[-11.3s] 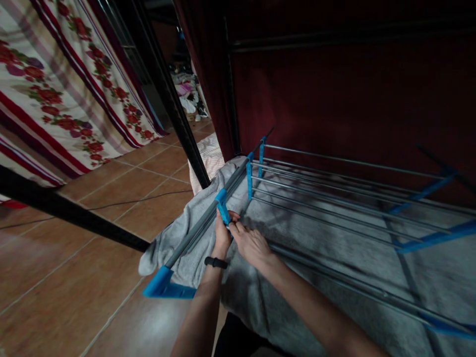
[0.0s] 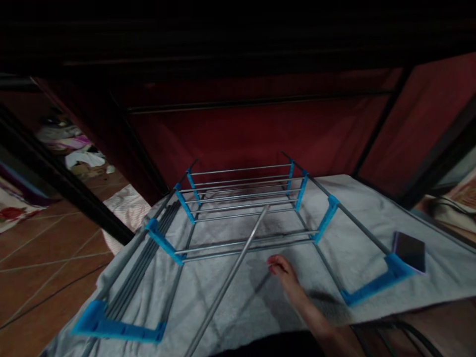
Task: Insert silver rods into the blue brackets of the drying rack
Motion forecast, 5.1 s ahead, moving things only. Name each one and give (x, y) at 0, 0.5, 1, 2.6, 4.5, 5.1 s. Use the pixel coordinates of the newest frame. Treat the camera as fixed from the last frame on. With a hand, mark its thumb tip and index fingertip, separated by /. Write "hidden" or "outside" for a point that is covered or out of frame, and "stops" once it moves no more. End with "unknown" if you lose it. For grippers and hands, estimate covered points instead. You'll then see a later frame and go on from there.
silver metal rod: hidden (251, 289) (247, 272) (258, 263) (244, 255) (241, 274)
right hand: (273, 265)/(270, 263) (306, 257)/(305, 251) (309, 239)/(311, 238) (319, 244)/(324, 242) (307, 220)/(302, 224) (303, 264)/(296, 262)

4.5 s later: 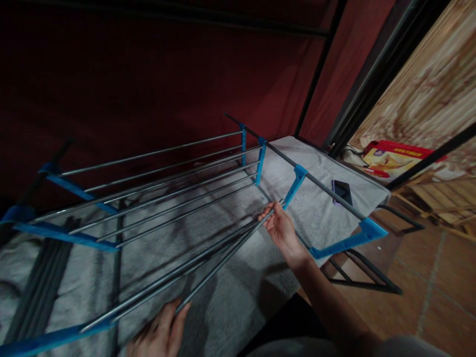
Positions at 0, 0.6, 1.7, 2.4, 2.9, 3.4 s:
silver metal rod: (212, 273) (214, 287) (218, 276) (211, 275) stops
left hand: (170, 318)/(183, 302) (166, 324)/(173, 308) (154, 342)/(161, 311) (159, 342)/(158, 306) unknown
right hand: (277, 201)/(272, 206) (276, 241)/(269, 241) (277, 233)/(272, 235) (273, 225)/(274, 232) stops

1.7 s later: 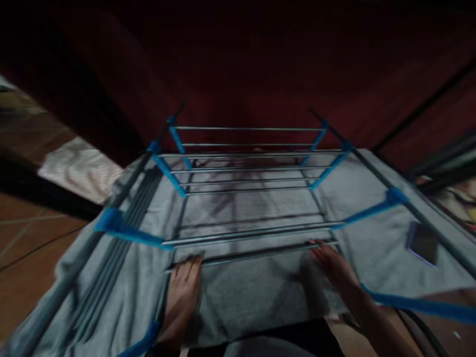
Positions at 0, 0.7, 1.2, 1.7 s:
right hand: (323, 245)/(315, 245) (321, 235)/(319, 243) stops

